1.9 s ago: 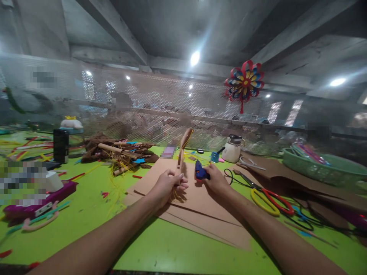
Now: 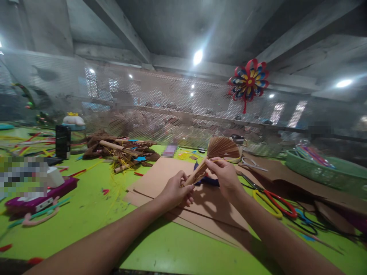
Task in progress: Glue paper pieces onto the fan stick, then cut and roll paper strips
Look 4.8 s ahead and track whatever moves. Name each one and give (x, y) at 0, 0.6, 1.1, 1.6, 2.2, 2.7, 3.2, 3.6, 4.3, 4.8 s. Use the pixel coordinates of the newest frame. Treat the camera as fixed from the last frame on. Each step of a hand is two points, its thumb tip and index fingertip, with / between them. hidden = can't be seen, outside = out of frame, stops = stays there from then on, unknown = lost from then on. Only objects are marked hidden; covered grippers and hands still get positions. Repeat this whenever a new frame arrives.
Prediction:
pleated brown paper fan on a stick: (205, 164) (206, 162) (208, 164) (206, 162) (201, 163) (195, 159) stops
left hand: (195, 186)/(188, 183) (194, 186)/(188, 183) (194, 186)/(188, 183) (194, 184)/(186, 182) (194, 184)/(186, 181) (190, 180)/(184, 178) stops
right hand: (207, 160)/(206, 164) (213, 159)/(210, 162) (216, 158)/(214, 164) (209, 165)/(207, 168) (200, 174)/(199, 174) (197, 179)/(194, 175) (190, 189)/(188, 175) stops

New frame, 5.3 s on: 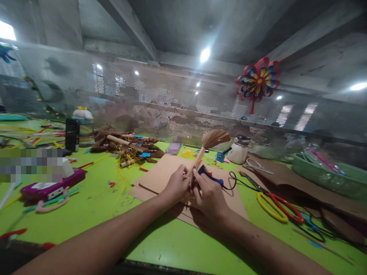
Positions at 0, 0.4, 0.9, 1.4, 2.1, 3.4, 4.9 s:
pleated brown paper fan on a stick: (200, 157) (199, 157) (204, 159) (192, 152) (199, 152) (184, 145) (182, 146)
left hand: (195, 176)/(189, 177) (196, 176)/(189, 177) (192, 170)/(194, 175) (186, 166)/(188, 170) (190, 168)/(191, 173) (193, 162)/(194, 164) (190, 161)/(191, 164)
right hand: (196, 186)/(192, 172) (196, 186)/(191, 171) (219, 166)/(213, 163) (224, 160)/(220, 163) (212, 164)/(205, 164) (186, 188)/(182, 179) (189, 179)/(188, 183)

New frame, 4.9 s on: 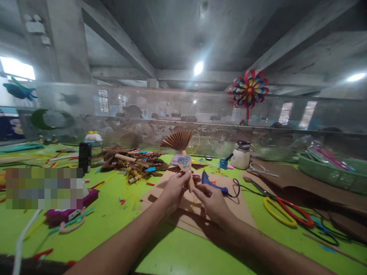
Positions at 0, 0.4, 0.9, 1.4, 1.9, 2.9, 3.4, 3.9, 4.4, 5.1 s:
pleated brown paper fan on a stick: (185, 159) (187, 162) (186, 163) (189, 163) (192, 162) (167, 155) (133, 148) (137, 150) (142, 150) (149, 148)
left hand: (193, 173)/(194, 175) (195, 174)/(196, 177) (194, 174)/(194, 178) (195, 175)/(196, 179) (197, 175)/(196, 180) (173, 165)/(172, 168) (137, 153)/(136, 155) (139, 150)/(137, 153) (156, 148)/(152, 148) (196, 184)/(191, 191)
right hand: (194, 190)/(193, 194) (194, 205)/(196, 202) (195, 208)/(194, 209) (189, 211)/(192, 212) (185, 212)/(190, 210) (198, 204)/(199, 211) (196, 205)/(199, 215) (195, 207)/(199, 216) (195, 206)/(199, 213) (205, 193)/(202, 186)

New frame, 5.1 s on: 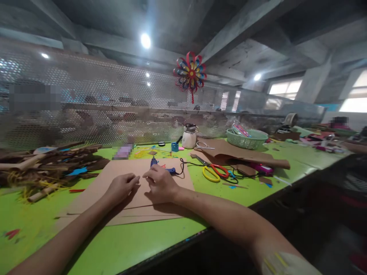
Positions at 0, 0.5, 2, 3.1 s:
large brown kraft paper sheet: (235, 152) (235, 152) (225, 137) (244, 112)
right hand: (147, 185)/(144, 179) (156, 167)/(150, 162) (230, 134)/(232, 135) (271, 81)/(274, 79)

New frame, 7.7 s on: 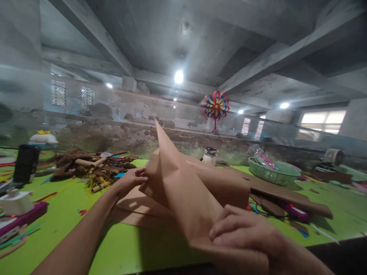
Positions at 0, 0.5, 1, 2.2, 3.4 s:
large brown kraft paper sheet: (192, 191) (197, 191) (202, 192) (189, 173) (180, 149)

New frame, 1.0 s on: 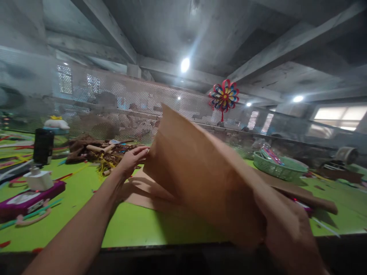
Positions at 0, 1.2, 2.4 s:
large brown kraft paper sheet: (206, 180) (194, 162) (185, 138)
left hand: (149, 151)/(150, 149) (153, 145)/(151, 147) (134, 117)/(134, 117)
right hand: (253, 197)/(240, 179) (233, 158)/(231, 157) (225, 115)/(224, 115)

